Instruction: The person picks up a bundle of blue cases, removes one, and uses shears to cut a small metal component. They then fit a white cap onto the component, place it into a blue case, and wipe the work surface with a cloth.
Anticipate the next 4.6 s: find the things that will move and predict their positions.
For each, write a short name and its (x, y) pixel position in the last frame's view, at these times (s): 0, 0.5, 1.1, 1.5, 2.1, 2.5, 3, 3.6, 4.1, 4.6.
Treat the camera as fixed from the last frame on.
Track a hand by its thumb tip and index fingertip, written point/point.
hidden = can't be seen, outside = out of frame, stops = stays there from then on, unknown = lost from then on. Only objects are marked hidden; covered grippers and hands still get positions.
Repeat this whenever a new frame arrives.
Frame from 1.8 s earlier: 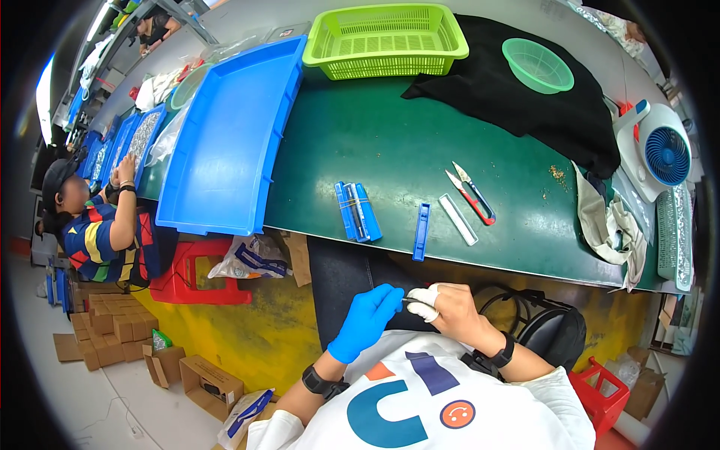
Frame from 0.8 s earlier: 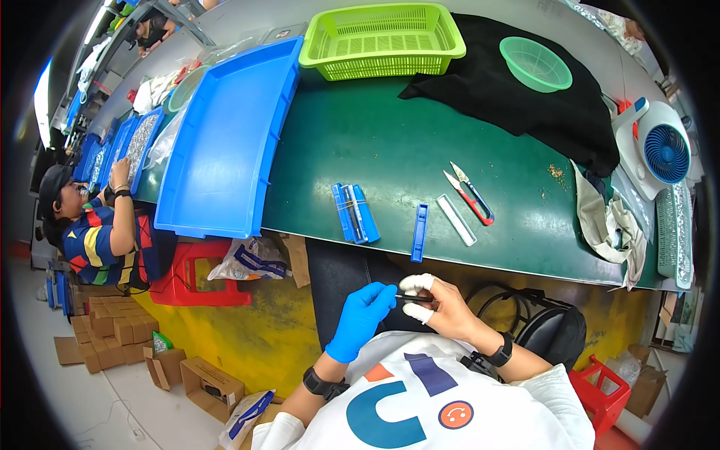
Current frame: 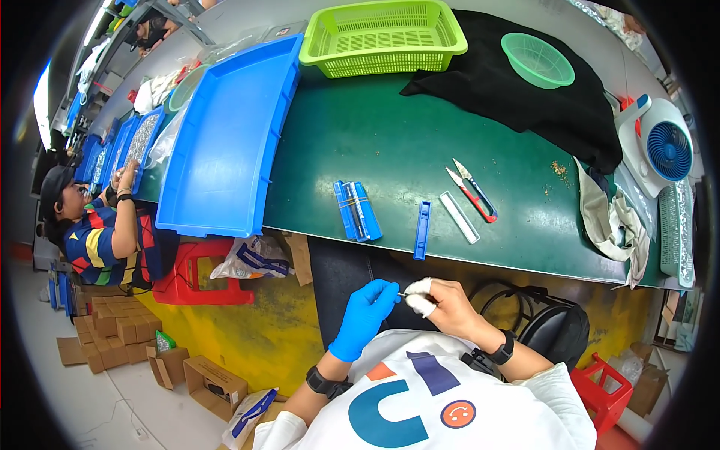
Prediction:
small silver metal component: hidden hidden hidden (352, 265) (372, 289) (372, 298) (381, 292) (382, 299) (379, 301) (384, 302)
left hand: (394, 287)/(398, 294) (391, 284)/(396, 292) (394, 289)/(400, 291) (353, 271)/(362, 264) (376, 290)/(384, 276) (370, 296)/(379, 284) (388, 296)/(395, 288) (392, 303)/(392, 292) (394, 304)/(389, 296) (396, 306)/(392, 299)
right hand: (413, 301)/(409, 294) (413, 302)/(411, 293) (414, 300)/(411, 290) (414, 299)/(412, 288) (409, 248)/(403, 234) (412, 217)/(409, 202) (429, 307)/(422, 292) (421, 304)/(417, 292) (415, 303)/(411, 293) (412, 307)/(417, 297)

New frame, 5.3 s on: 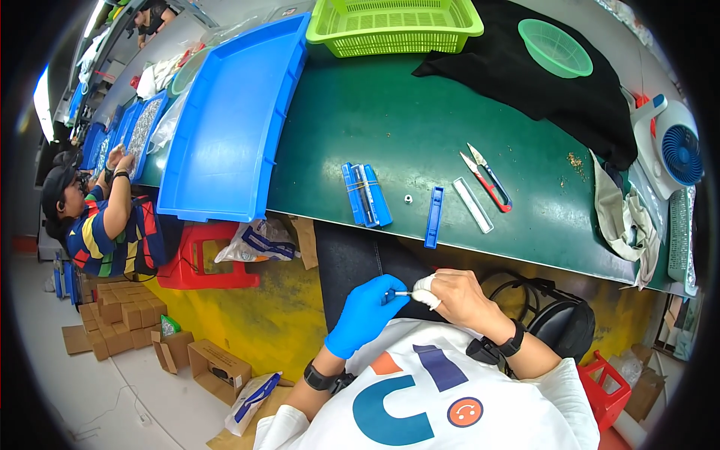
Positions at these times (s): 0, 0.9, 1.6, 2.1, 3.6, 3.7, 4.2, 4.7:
small black screwdriver: (407, 294) (414, 289) (423, 286) (415, 285) (421, 292) (410, 288) (425, 294) (423, 292)
left hand: (405, 297)/(400, 290) (403, 292)/(403, 287) (400, 287)/(401, 279) (399, 285)/(401, 277) (396, 282)/(395, 291) (403, 288)/(400, 290) (403, 293)/(402, 291) (398, 288)/(399, 288)

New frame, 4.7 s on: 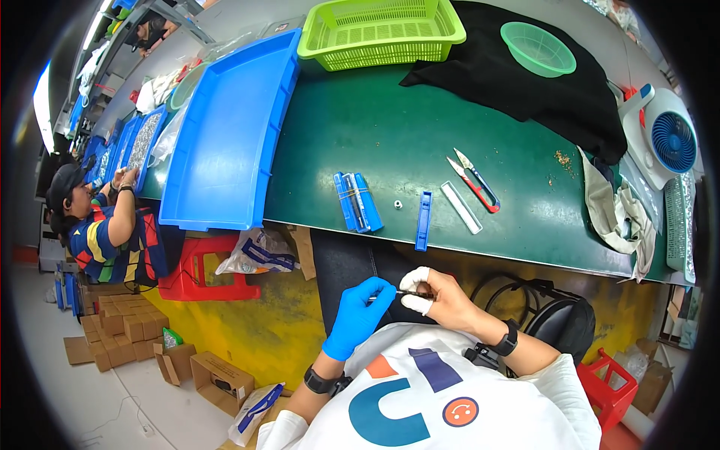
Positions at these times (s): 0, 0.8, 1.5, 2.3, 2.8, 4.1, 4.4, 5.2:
small black screwdriver: (416, 294) (410, 289) (432, 280) (425, 287) hidden (424, 291) (424, 290) (437, 226)
small silver metal component: (372, 299) (371, 298) (388, 287) (402, 293) (401, 295) (403, 299) (403, 300) (376, 285)
right hand: (407, 297)/(403, 292) (403, 297)/(399, 292) (411, 291)/(414, 278) (408, 298)/(403, 285) unknown

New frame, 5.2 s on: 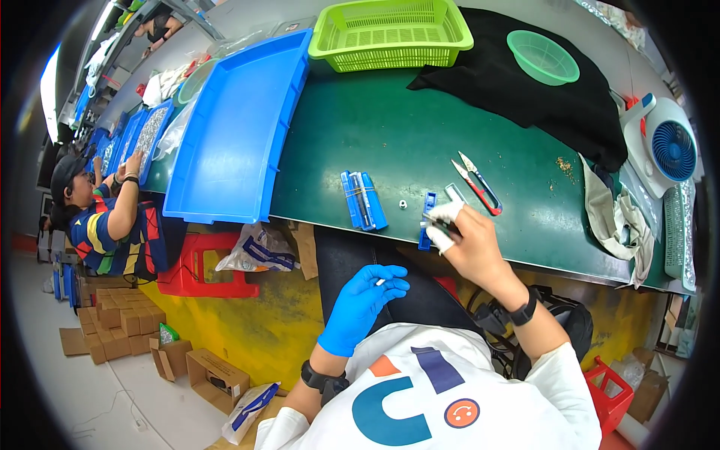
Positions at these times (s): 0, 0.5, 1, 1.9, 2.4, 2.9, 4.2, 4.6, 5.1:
small black screwdriver: (442, 226) (423, 205) (443, 254) (441, 268) (444, 280) (414, 287) (418, 285) (416, 284) (409, 285)
left hand: (387, 281)/(395, 268) (369, 282)/(381, 273) (377, 286)/(391, 274) (386, 289)/(391, 277) (386, 286)/(392, 273) (385, 281)/(386, 271) (392, 286)/(395, 279) (390, 285)/(392, 278) (396, 288)/(398, 279)
right hand: (433, 233)/(434, 217) (423, 208)/(424, 197) (444, 260)/(435, 246) (438, 276)/(434, 259) (439, 290)/(438, 274) (416, 294)/(416, 282) (418, 291)/(419, 279) (413, 289)/(415, 278) (413, 294)/(418, 282)

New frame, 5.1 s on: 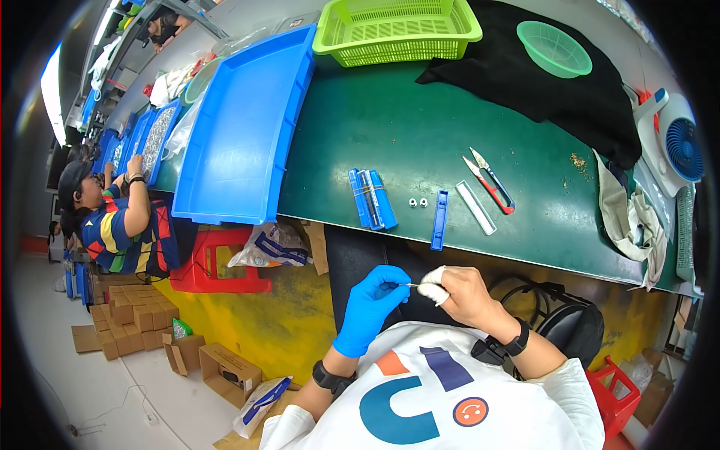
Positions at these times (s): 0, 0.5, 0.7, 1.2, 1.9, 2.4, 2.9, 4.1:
left hand: (404, 288)/(407, 279) (403, 285)/(404, 276) (402, 287)/(403, 278) (398, 286)/(399, 275) (399, 287)/(399, 276) (401, 288)/(401, 277) (398, 286)/(400, 276) (398, 285)/(400, 295)

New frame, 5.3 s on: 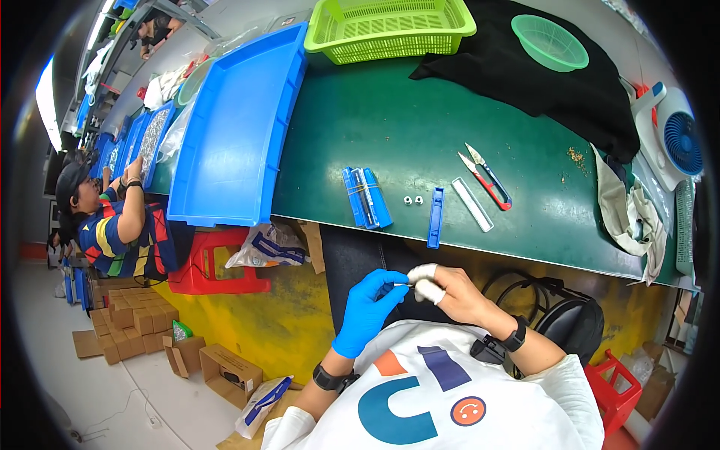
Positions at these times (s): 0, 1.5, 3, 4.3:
small silver metal component: (398, 285) (395, 283) (374, 288) (389, 281)
left hand: (402, 290)/(405, 278) (399, 288)/(402, 277) (373, 291)/(378, 279) (394, 285)/(405, 272)
right hand: (419, 291)/(413, 280) (414, 294)/(412, 281) (419, 219)/(417, 205) (410, 294)/(400, 276)

